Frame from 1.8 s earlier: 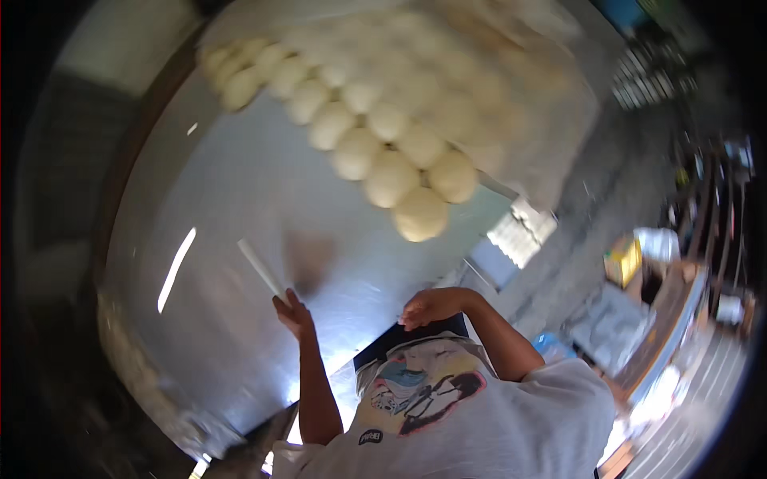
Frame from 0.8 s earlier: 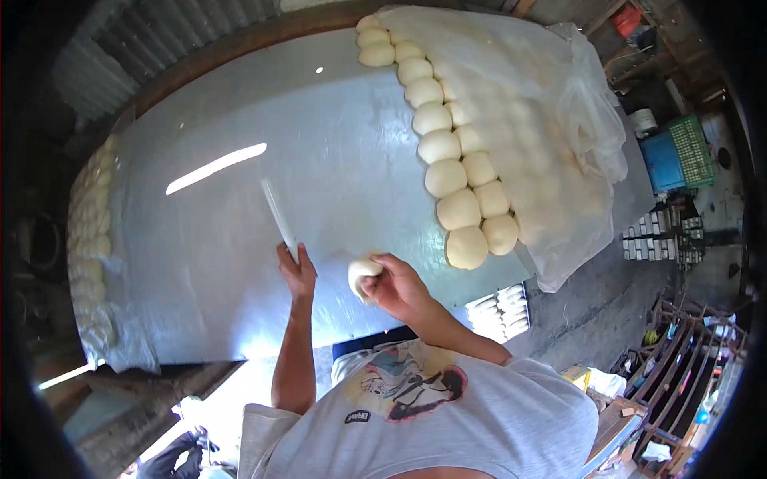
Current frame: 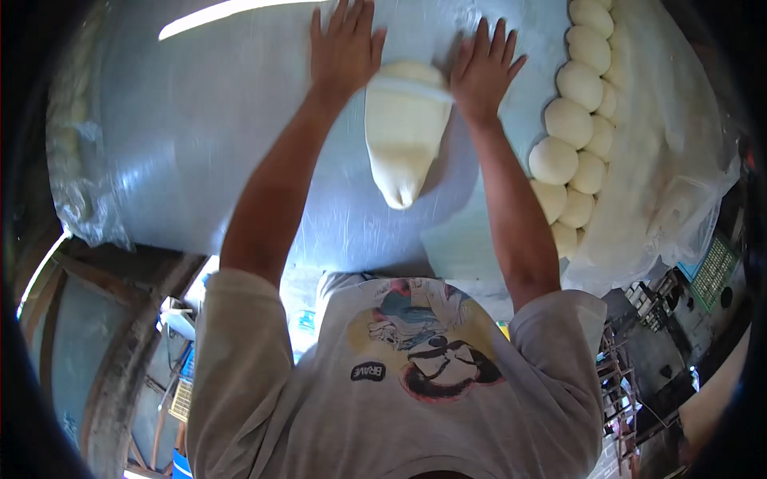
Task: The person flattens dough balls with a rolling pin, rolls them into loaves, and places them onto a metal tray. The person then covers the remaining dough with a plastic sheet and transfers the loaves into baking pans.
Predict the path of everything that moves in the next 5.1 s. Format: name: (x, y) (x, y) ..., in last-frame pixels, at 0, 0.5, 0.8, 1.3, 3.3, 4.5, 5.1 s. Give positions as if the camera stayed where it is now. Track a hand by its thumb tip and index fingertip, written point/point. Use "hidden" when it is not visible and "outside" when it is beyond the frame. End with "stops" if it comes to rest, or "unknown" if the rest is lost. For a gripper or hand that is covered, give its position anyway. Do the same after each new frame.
white rolling pin: (407, 87) (414, 46) (404, 125) (402, 191) (527, 171) stops
pale dough piece: (405, 132) (410, 110) (406, 113) (410, 133) (411, 102) (406, 106) (414, 112)
left hand: (378, 40)/(369, 10) (392, 16)/(372, 4) (390, 92)/(365, 81) (381, 157)/(356, 120) (361, 181)/(373, 163) (379, 14)/(397, 6) (402, 30)/(399, 0)
right hand: (464, 52)/(482, 31) (456, 16)/outside (432, 92)/(465, 63) (428, 160)/(463, 131) (434, 202)/(429, 180) (426, 14)/(420, 10) (447, 2)/outside

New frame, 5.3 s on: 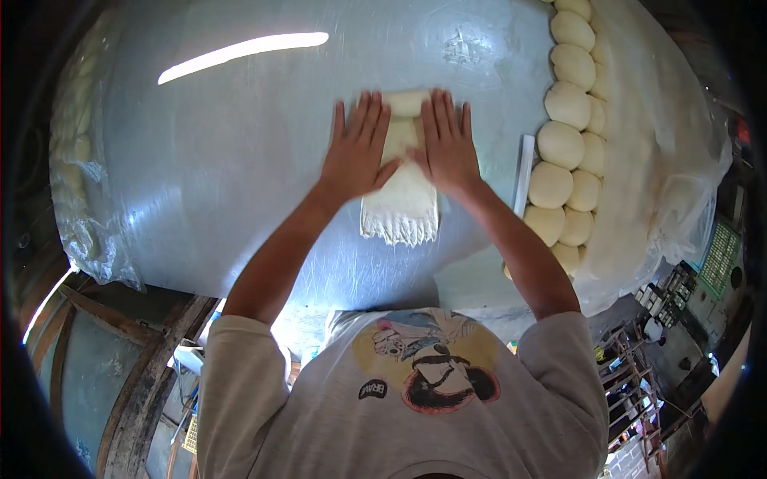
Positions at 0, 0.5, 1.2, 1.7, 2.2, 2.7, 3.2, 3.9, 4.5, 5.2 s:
white rolling pin: (523, 186) (523, 186) (523, 186) (523, 186) (523, 186) (523, 186) (523, 186) (523, 186) (523, 186) (457, 160)
pale dough piece: (401, 162) (398, 174) (397, 228) (394, 183) (396, 199) (398, 164) (409, 146) (383, 196) (456, 389) (490, 333)
left hand: (397, 153)/(383, 103) (392, 213)/(375, 161) (378, 261)/(366, 234) (371, 206)/(377, 186) (420, 213)/(403, 161) (403, 163)/(376, 109) (369, 95)/(335, 60) (260, 236)/(257, 206) (511, 185)/(503, 161) (425, 178)/(416, 160)
right hand: (409, 142)/(427, 99) (409, 208)/(428, 164) (433, 256)/(439, 231) (432, 207)/(426, 193) (388, 198)/(393, 162) (413, 135)/(446, 99) (454, 102)/(489, 81) (431, 214)/(425, 195) (457, 405)/(466, 393) (428, 320)/(425, 313)

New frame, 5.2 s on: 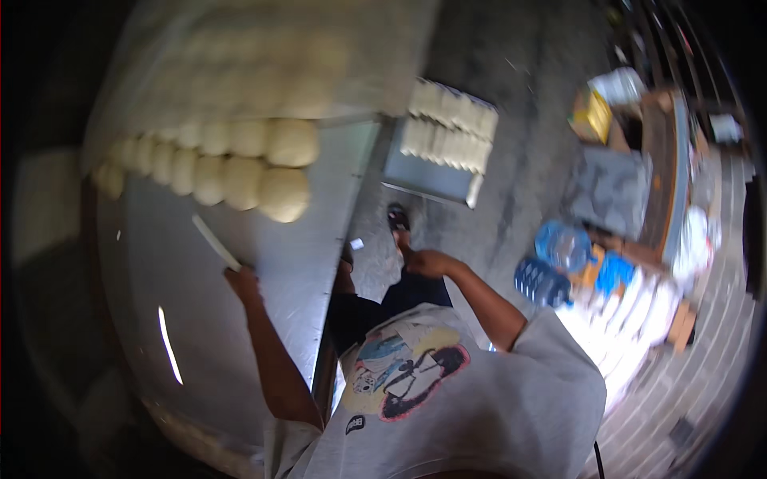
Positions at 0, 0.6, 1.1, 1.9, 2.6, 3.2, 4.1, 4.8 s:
white rolling pin: (219, 245) (213, 316) (201, 319) (207, 296) (173, 270) (256, 312) (221, 233) (221, 233)
pale dough piece: (114, 182) (111, 172) (196, 286) (218, 302) (198, 287) (213, 290) (220, 292) (143, 361)
left hand: (242, 261)/(236, 261) (233, 309)/(235, 310) (225, 310)/(224, 311) (198, 299)/(185, 300) (170, 278)/(167, 283) (265, 320)/(238, 320) (205, 313)/(200, 311) (127, 371)/(123, 363)
right hand: (410, 270)/(410, 266) (111, 167)/(114, 153) (205, 250)/(204, 254) (198, 261)/(185, 246) (156, 242)/(150, 229) (263, 289)/(243, 263) (179, 256)/(167, 252) (109, 335)/(109, 333)

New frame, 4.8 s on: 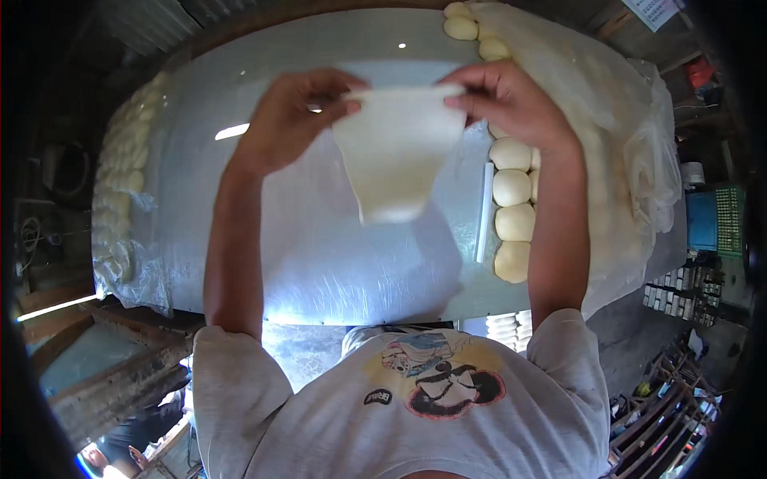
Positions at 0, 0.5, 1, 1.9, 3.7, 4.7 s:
pale dough piece: (397, 151) (388, 170) (391, 170) (394, 183) (397, 245) (389, 244)
left hand: (358, 104)/(362, 93) (375, 250)/(373, 229) (407, 259)/(402, 235) (365, 122)/(373, 113) (379, 273)/(368, 244) (418, 252)/(401, 213)
right hand: (447, 99)/(431, 90) (426, 250)/(417, 231) (411, 245)/(407, 227) (398, 113)/(393, 107) (426, 259)/(431, 234) (388, 240)/(389, 210)

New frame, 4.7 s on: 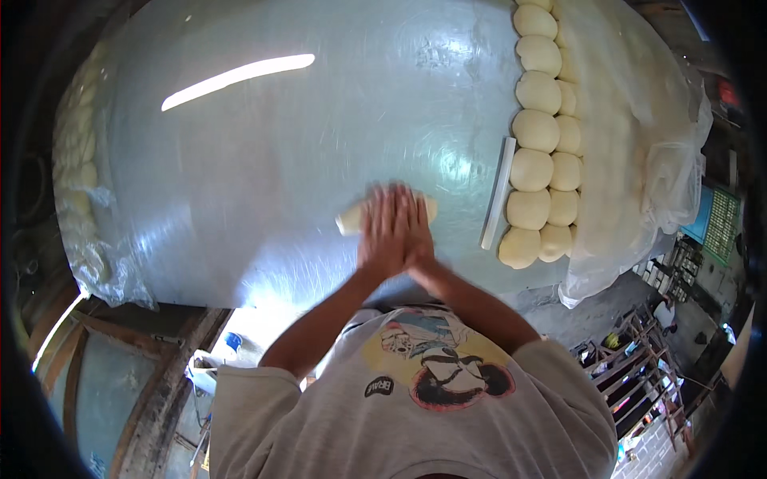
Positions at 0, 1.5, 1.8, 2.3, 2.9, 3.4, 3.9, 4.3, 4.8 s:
white rolling pin: (499, 193) (499, 193) (499, 193) (499, 193) (448, 146) (351, 133) (376, 167) (351, 138) (403, 251)
pale dough piece: (386, 214) (380, 188) (374, 186) (438, 351) (487, 312) hidden hidden hidden hidden
pale dough piece: hidden hidden hidden outside outside outside outside (446, 276) (394, 213)
left hand: (421, 234)/(404, 189) (311, 214)/(301, 189) (302, 241)/(284, 217) (418, 184)/(410, 159) (415, 170)/(403, 153) (356, 163)/(348, 158) (381, 189)/(369, 186) (362, 167)/(356, 161) (358, 240)/(358, 228)
right hand: (386, 216)/(389, 183) (419, 197)/(437, 166) (415, 210)/(409, 184) (446, 376)/(452, 363) (437, 331)/(438, 329) (501, 153)/(492, 145) outside (470, 242)/(460, 232) (442, 247)/(456, 228)

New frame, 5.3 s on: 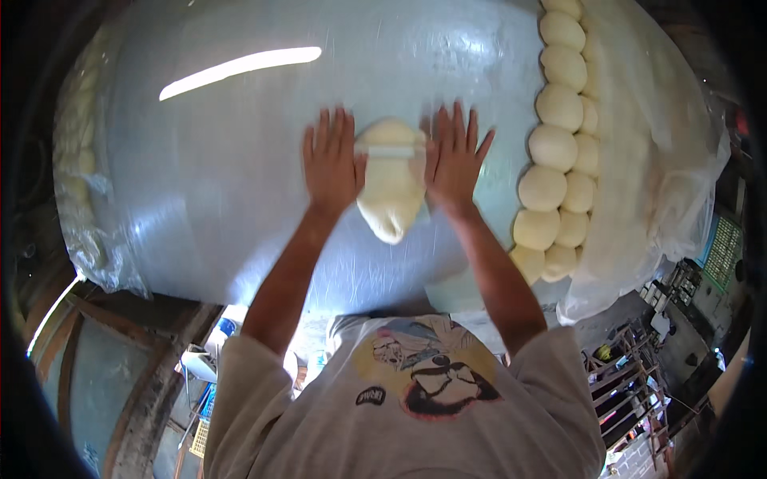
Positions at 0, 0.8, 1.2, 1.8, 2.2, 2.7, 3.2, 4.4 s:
white rolling pin: (392, 151) (398, 161) (396, 239) (502, 196) (515, 207) stops
pale dough piece: (391, 178) (398, 153) (396, 180) (394, 194) (396, 183) (432, 297) (392, 170) (392, 174)
left hand: (358, 132)/(346, 99) (380, 120)/(358, 96) (374, 220)/(349, 185) (337, 246)/(320, 225) (375, 88)/(370, 54) (358, 205)/(371, 179) (361, 242)/(366, 223) (364, 81)/(381, 72)
right hand: (433, 124)/(445, 96) (425, 116)/(455, 84) (415, 206)/(445, 173) (493, 239)/(511, 220) (412, 85)/(414, 69) (558, 183)/(530, 157) (428, 250)/(423, 233) (404, 75)/(395, 69)

